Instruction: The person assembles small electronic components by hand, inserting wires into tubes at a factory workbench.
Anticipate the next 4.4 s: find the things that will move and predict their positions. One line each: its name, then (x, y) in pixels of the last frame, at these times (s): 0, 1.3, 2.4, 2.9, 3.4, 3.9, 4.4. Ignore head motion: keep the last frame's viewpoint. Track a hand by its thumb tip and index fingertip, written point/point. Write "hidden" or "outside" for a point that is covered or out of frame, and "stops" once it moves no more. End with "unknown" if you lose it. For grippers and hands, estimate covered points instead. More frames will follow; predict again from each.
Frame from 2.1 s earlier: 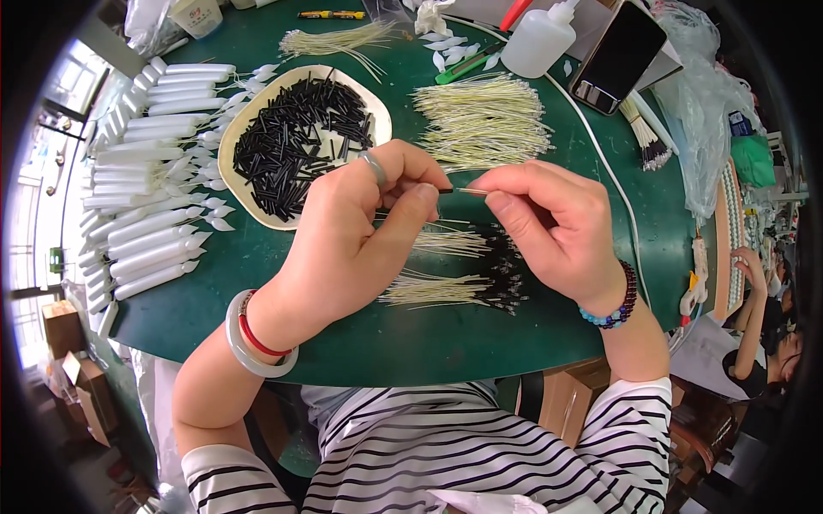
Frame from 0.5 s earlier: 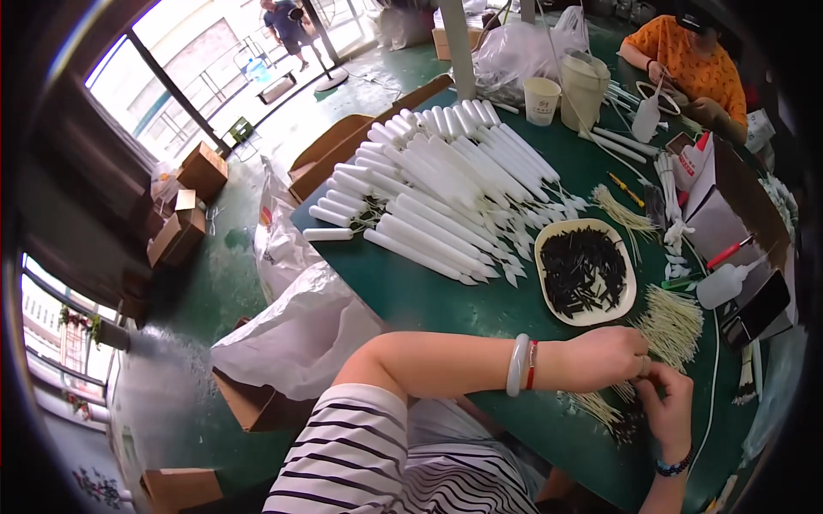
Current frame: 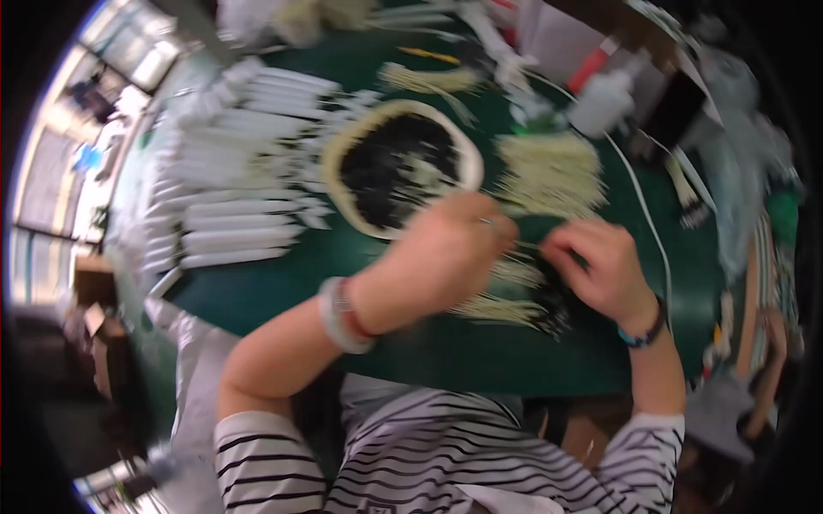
thin white LED wire: hidden hidden hidden hidden (564, 215) (539, 234) (543, 238)
left hand: (498, 251)/(504, 245) (437, 183)/(435, 179) (494, 228)/(499, 220) (500, 225)/(508, 216) (502, 234)/(514, 225) (501, 239)/(511, 229) (504, 243)/(522, 231)
right hand: (550, 252)/(553, 247) (569, 220)/(575, 205) (586, 197)/(590, 196) (590, 206)/(594, 201) (597, 217)/(599, 205) (555, 239)/(552, 227) (560, 245)/(554, 238)

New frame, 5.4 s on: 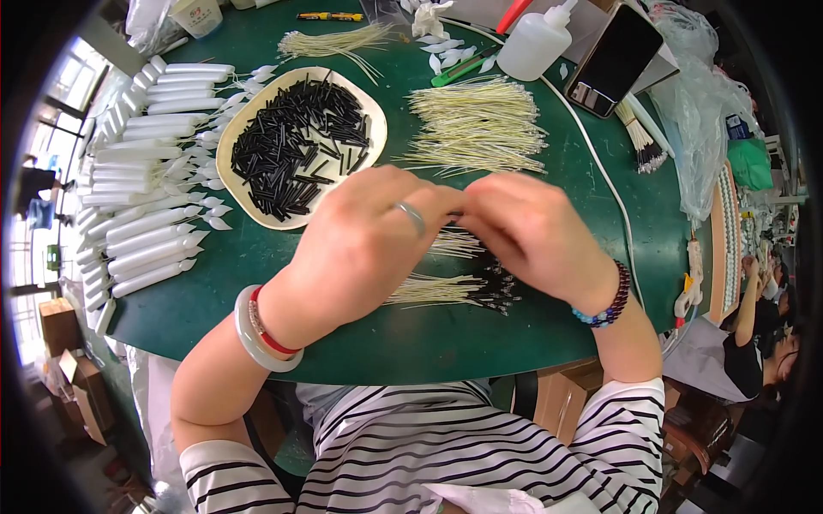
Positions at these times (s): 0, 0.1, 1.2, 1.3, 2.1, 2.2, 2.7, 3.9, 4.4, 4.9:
thin white LED wire: hidden hidden hidden hidden hidden hidden hidden (494, 146) (462, 188) (466, 190)
left hand: (435, 218)/(451, 199) (434, 227)/(453, 206) (374, 171)/(372, 153) (329, 154)/(331, 137) (317, 149)/(335, 134) (333, 131)/(338, 122) (381, 176)/(389, 167) (416, 177)/(427, 164) (429, 217)/(446, 209) (417, 204)/(438, 191)
right hand: (467, 230)/(467, 212) (460, 236)/(463, 221) (504, 158)/(514, 156) (510, 153)/(516, 151) (498, 167)/(499, 150) (500, 162)/(499, 144) (529, 147)/(533, 143) (526, 150)/(522, 137) (477, 204)/(474, 181) (489, 192)/(481, 184)

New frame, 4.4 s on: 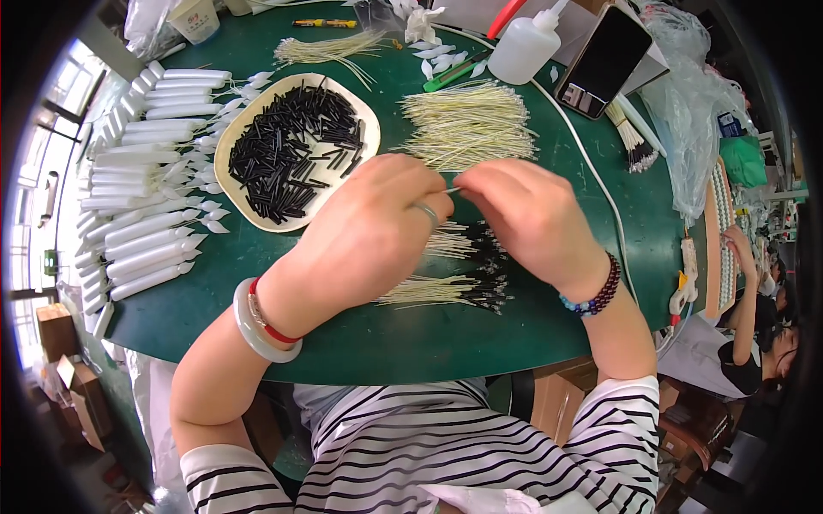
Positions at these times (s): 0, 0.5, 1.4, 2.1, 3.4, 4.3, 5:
small black tube: hidden (431, 197) (441, 200) (475, 205) hidden hidden hidden
left hand: (423, 219)/(439, 211) (410, 206)/(431, 194) (422, 203)/(436, 188) (412, 212)/(415, 205) (322, 149)/(320, 144) (411, 206)/(433, 192) (417, 210)/(433, 194)
right hand: (469, 206)/(465, 183) (480, 194)/(472, 186) (434, 231)/(446, 210) (479, 214)/(483, 206) (508, 150)/(516, 143) (486, 195)/(477, 186) (469, 208)/(467, 194)

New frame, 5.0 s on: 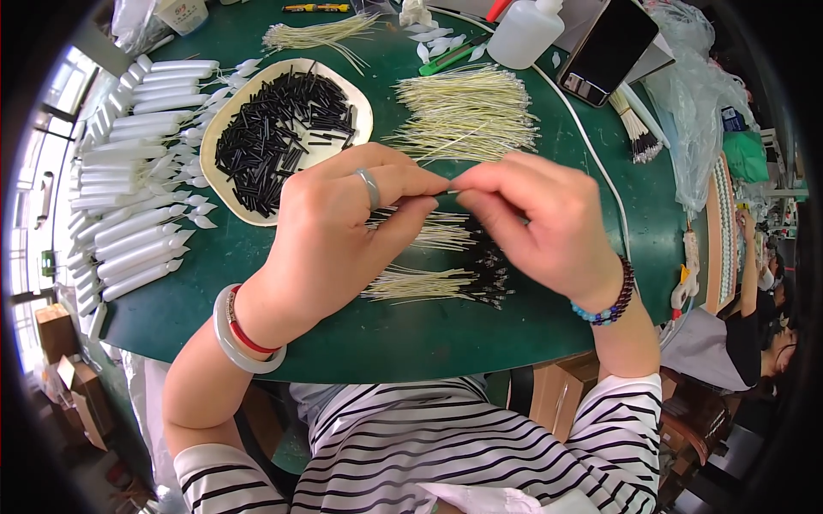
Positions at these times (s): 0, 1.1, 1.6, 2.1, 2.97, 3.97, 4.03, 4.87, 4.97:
small black tube: (442, 194) (476, 204) hidden hidden hidden hidden hidden hidden hidden
thin white LED wire: hidden hidden hidden (456, 160) (457, 188) (444, 214) (442, 197) hidden hidden
small black tube: hidden hidden hidden hidden (436, 190) (445, 216) (470, 197) hidden hidden
left hand: (412, 200)/(429, 183) (395, 209)/(399, 204) (321, 145)/(317, 137) (339, 127)/(339, 118) (409, 198)/(428, 188) (418, 213)/(442, 183) (408, 207)/(431, 181) (310, 146)/(308, 136) (315, 149)/(311, 141)
right hand: (469, 199)/(466, 183) (489, 213)/(484, 203) (477, 127)/(478, 125) (480, 165)/(477, 155) (483, 193)/(474, 188) (461, 221)/(470, 209) (472, 211)/(481, 203) (498, 125)/(495, 110) (497, 133)/(492, 117)

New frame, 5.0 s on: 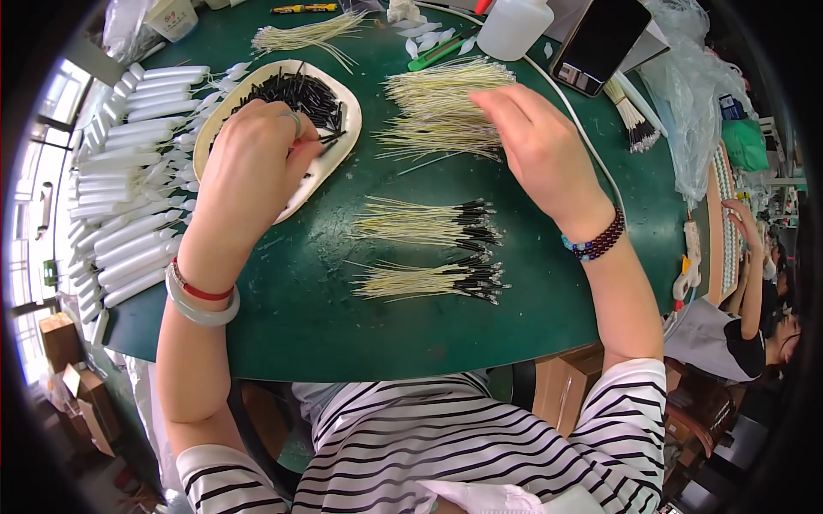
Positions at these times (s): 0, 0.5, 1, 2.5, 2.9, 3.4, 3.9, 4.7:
thin white LED wire: hidden hidden (444, 140) (429, 174) (444, 179) (440, 183) (448, 176) (432, 173)
small black tube: hidden hidden hidden hidden (420, 181) (427, 187) (419, 179) (473, 174)
left hand: (308, 149)/(304, 141) (305, 128)/(304, 127) (409, 181)/(417, 171) (403, 200)/(418, 187) (401, 186)/(415, 171) (407, 195)/(416, 183) (395, 190)/(404, 174) (377, 174)/(390, 162)
right hand: (491, 126)/(484, 110) (491, 129)/(486, 112) (477, 148)/(471, 132) (446, 185)/(443, 166) (460, 179)/(452, 172) (457, 185)/(452, 176) (443, 203)/(448, 168) (470, 183)/(476, 173)

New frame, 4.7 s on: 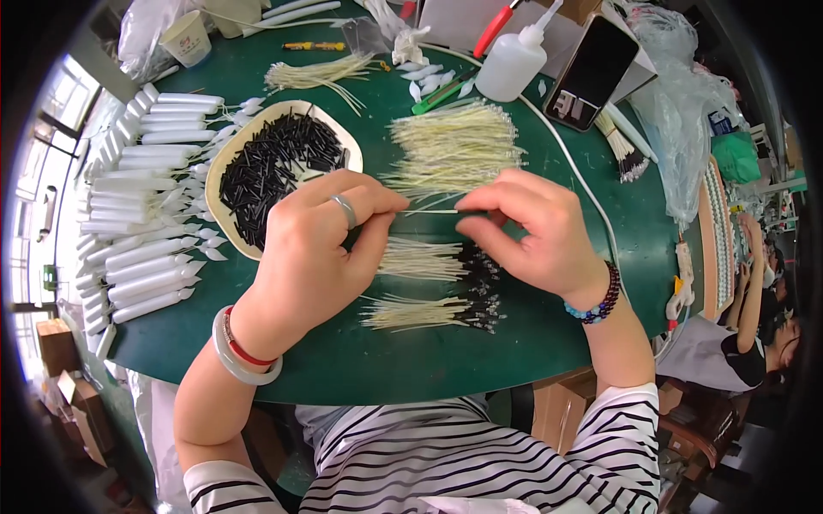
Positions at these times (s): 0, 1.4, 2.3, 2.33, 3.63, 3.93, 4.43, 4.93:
thin white LED wire: hidden hidden hidden hidden (448, 220) (445, 222) (443, 235) (431, 220)
small black tube: hidden hidden hidden hidden (431, 223) (432, 224) (439, 234) (478, 218)
left hand: (384, 213)/(396, 202) (322, 191)/(316, 182) (316, 169)/(319, 164) (314, 164)/(319, 159) (406, 231)/(425, 218) (406, 231)/(426, 217) (412, 233)/(427, 212) (381, 218)/(394, 194)
right hand: (468, 220)/(473, 212) (495, 174)/(501, 168) (507, 163)/(504, 155) (509, 163)/(505, 154) (467, 221)/(461, 218) (463, 224)/(460, 220) (449, 251)/(452, 231) (472, 228)/(477, 220)

